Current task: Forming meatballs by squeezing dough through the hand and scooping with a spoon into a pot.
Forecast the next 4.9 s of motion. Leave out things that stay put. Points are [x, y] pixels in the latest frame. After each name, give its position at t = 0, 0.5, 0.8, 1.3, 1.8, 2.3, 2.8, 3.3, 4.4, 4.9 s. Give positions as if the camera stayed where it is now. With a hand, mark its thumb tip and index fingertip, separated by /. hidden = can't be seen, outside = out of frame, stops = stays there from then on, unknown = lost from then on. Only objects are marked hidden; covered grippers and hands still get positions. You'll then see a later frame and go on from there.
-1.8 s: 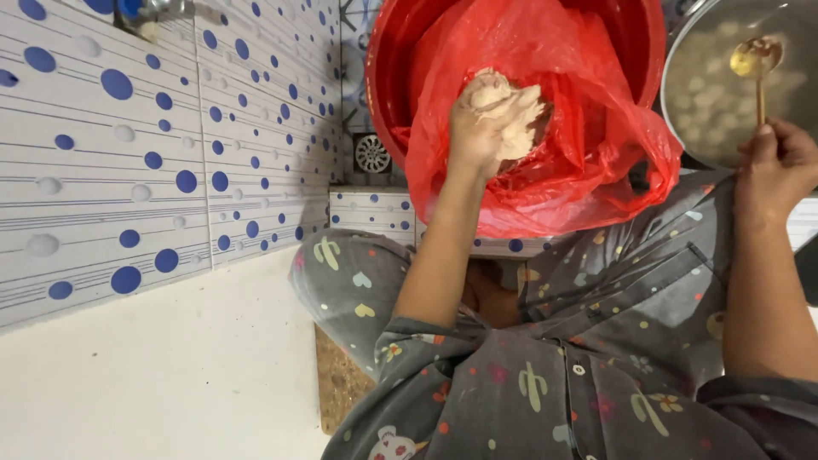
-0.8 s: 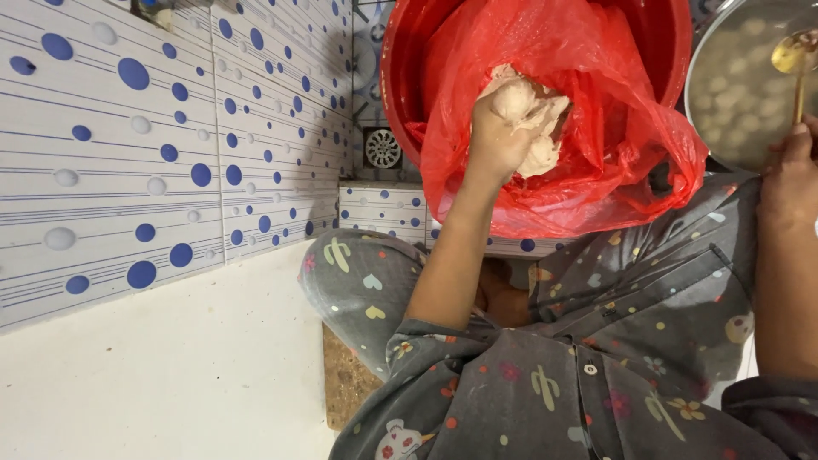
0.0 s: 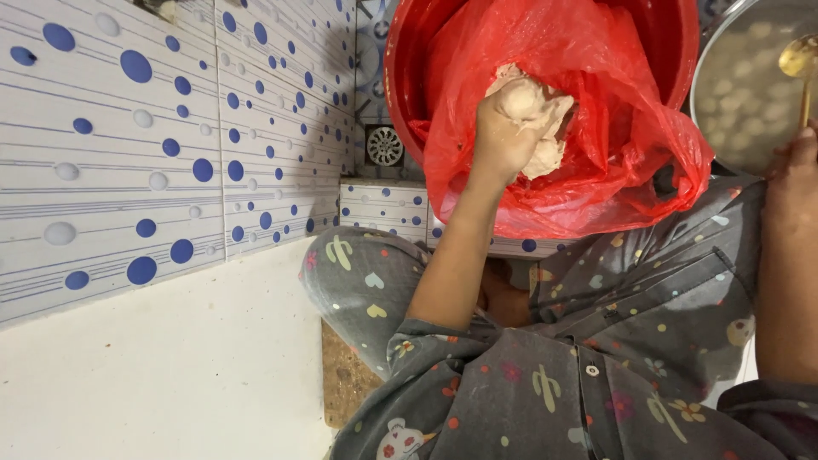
gold spoon: [806, 79] [810, 79] [808, 78] [809, 78] [808, 79] [807, 78] [793, 61] hidden [555, 86] [576, 113]
dough meatball: hidden hidden hidden hidden hidden hidden hidden hidden [519, 99] [550, 109]
left hand: [567, 107]/[552, 96] [559, 95]/[563, 93] [562, 110]/[547, 94] [523, 79]/[550, 96] [568, 108]/[552, 91] [558, 91]/[557, 102] [567, 114]/[546, 87] [539, 77]/[533, 75] [561, 107]/[559, 96] [564, 109]/[558, 94]
right hand: [812, 129]/[795, 120] [813, 127]/[794, 114] [811, 126]/[796, 111] [813, 129]/[804, 112] [811, 126]/[806, 112] [807, 125]/[799, 121] [791, 136]/[801, 108] [806, 133]/[786, 138] [615, 127]/[597, 113] [629, 138]/[621, 133]

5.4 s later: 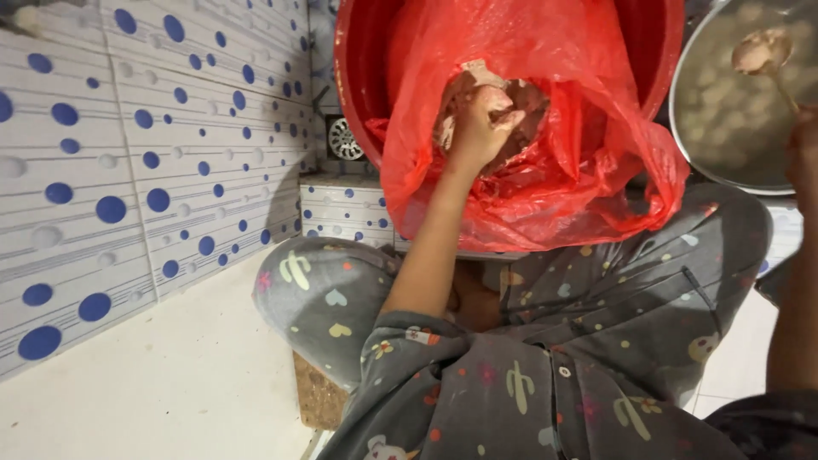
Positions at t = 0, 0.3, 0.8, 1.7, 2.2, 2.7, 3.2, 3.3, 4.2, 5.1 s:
gold spoon: [775, 74] [759, 76] [769, 73] [784, 99] [783, 99] [778, 98] [775, 91] [778, 91] stops
handful of meatball dough: [492, 106] [492, 101] [480, 86] [476, 93] [503, 121] [500, 132] [489, 129] [491, 122] [490, 126] [494, 117]
left hand: [519, 113]/[508, 102] [518, 104]/[507, 97] [488, 109]/[501, 106] [474, 149]/[471, 104] [510, 88]/[519, 97] [532, 104]/[514, 90] [525, 109]/[510, 121] [485, 90]/[510, 132] [486, 112]/[521, 117] [491, 99]/[522, 99]
right hand: [800, 108]/[783, 124] [777, 109]/[772, 98] [778, 132]/[768, 118] [780, 162]/[774, 146] [780, 158]/[776, 145] [776, 156]/[771, 144] [773, 151]/[767, 138] [775, 151]/[770, 138] [783, 153]/[778, 140] [781, 149]/[778, 136]

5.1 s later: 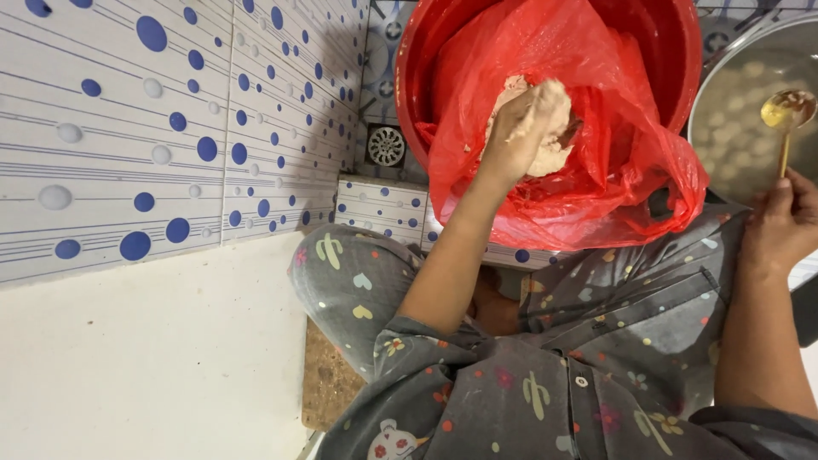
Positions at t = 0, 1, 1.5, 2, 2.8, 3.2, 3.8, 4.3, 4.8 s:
gold spoon: [786, 130] [787, 132] [791, 131] [705, 80] [574, 111] [584, 136] [763, 119] [685, 100] [584, 165]
handful of meatball dough: [547, 112] [544, 119] [545, 121] [545, 109] [542, 125] [536, 123] [532, 123] [550, 108] [554, 123]
dough meatball: hidden hidden hidden hidden [541, 113] [558, 130] [738, 118] hidden hidden
left hand: [552, 90]/[569, 104] [581, 102]/[572, 122] [578, 124]/[569, 118] [586, 127]/[572, 90] [579, 123]/[566, 113] [551, 131]/[552, 134] [563, 125]/[555, 125] [584, 118]/[564, 121] [589, 108]/[580, 97]
right hand: [786, 180]/[783, 169] [787, 182]/[780, 170] [791, 186]/[788, 169] [750, 154]/[740, 140] [628, 155]/[615, 142] [635, 162]/[625, 160] [783, 148]/[779, 139] [728, 158]/[721, 168] [624, 189]/[616, 182]

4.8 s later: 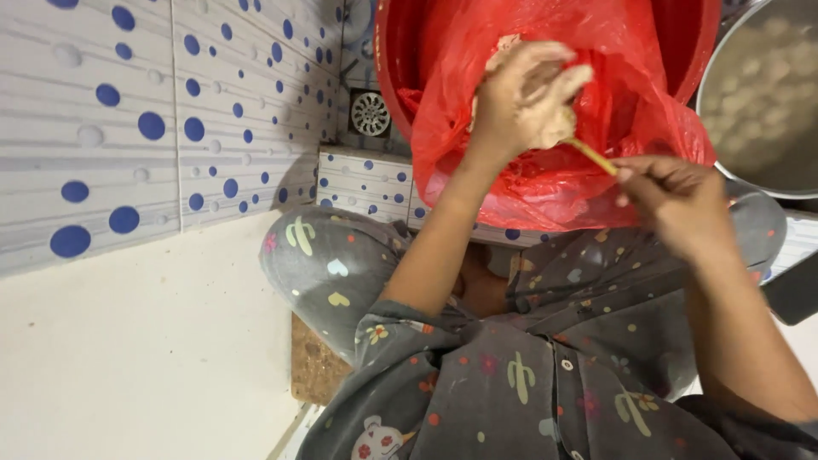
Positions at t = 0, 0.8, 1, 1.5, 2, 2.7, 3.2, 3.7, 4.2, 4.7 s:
gold spoon: [575, 143] [782, 70] [783, 90] [797, 92] [797, 91] [797, 91] [797, 91] [795, 90] [795, 89] [805, 135]
handful of meatball dough: [542, 97] [521, 90] [521, 90] [527, 91] stops
left hand: [582, 80]/[573, 66] [562, 93]/[540, 88] [564, 102]/[542, 93] [564, 98]/[555, 85] [551, 78]/[558, 77] [558, 94]/[552, 85] [572, 103]/[560, 83] [556, 86]/[568, 84] [575, 110]/[561, 89] [546, 77]/[543, 99]
right hand: [618, 172]/[610, 163] [787, 144]/[789, 147] [789, 154]/[778, 138] [784, 152]/[776, 141] [788, 150]/[779, 139] [787, 148]/[781, 137] [786, 148]/[781, 138] [788, 146]/[780, 138] [786, 147]/[777, 137] [794, 160]/[783, 169]

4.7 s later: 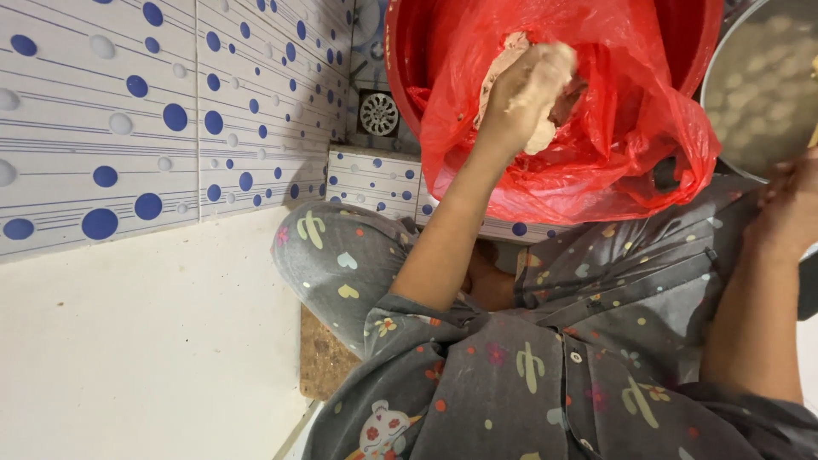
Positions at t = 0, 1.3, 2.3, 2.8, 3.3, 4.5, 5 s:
gold spoon: [814, 125] [609, 61] [604, 114] [789, 89] [697, 76] hidden hidden
handful of meatball dough: [544, 79] [542, 84] [531, 94] [531, 85] [538, 79] [526, 94] [540, 96]
dough meatball: hidden [541, 84] [578, 103] [764, 85] hidden hidden hidden
left hand: [560, 64]/[556, 87] [591, 102]/[576, 73] [552, 102]/[546, 110] [570, 89]/[541, 103] [581, 90]/[542, 91] [570, 91]/[545, 82] [539, 64]/[553, 60]
right hand: [805, 150]/[793, 159] [671, 123]/[662, 101] [667, 153]/[656, 151] [789, 128]/[797, 108] [706, 171]/[695, 169] unknown

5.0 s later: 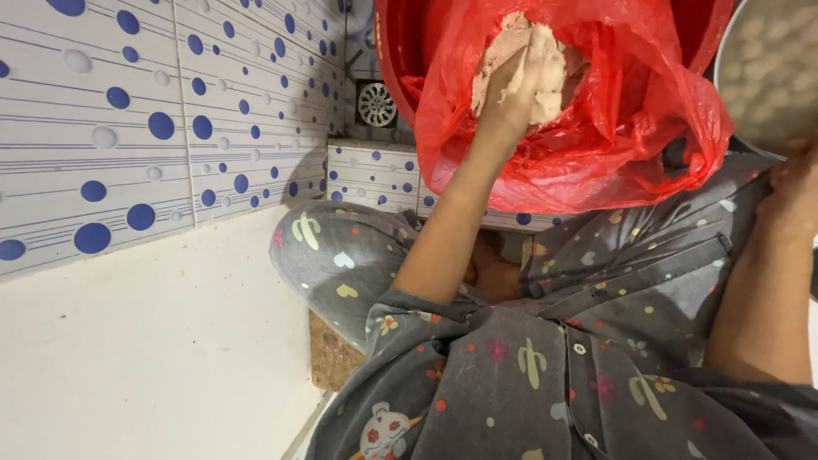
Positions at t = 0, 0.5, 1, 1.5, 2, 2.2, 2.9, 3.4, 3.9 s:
gold spoon: hidden outside outside outside outside outside outside [788, 37] [739, 21]
left hand: [537, 39]/[555, 34] [576, 86]/[561, 75] [559, 59]/[573, 52] [581, 85]/[570, 83] [581, 80]/[575, 56] [586, 90]/[575, 62] [589, 87]/[567, 64] [582, 88]/[571, 75] [591, 89]/[581, 55]
right hand: [813, 130]/[794, 151] [812, 120]/[795, 146] [812, 126]/[794, 143] [811, 122]/[802, 140] [811, 121]/[799, 141] [816, 119]/[794, 144] [813, 124]/[798, 141] outside/[797, 154] [783, 111]/[782, 86]

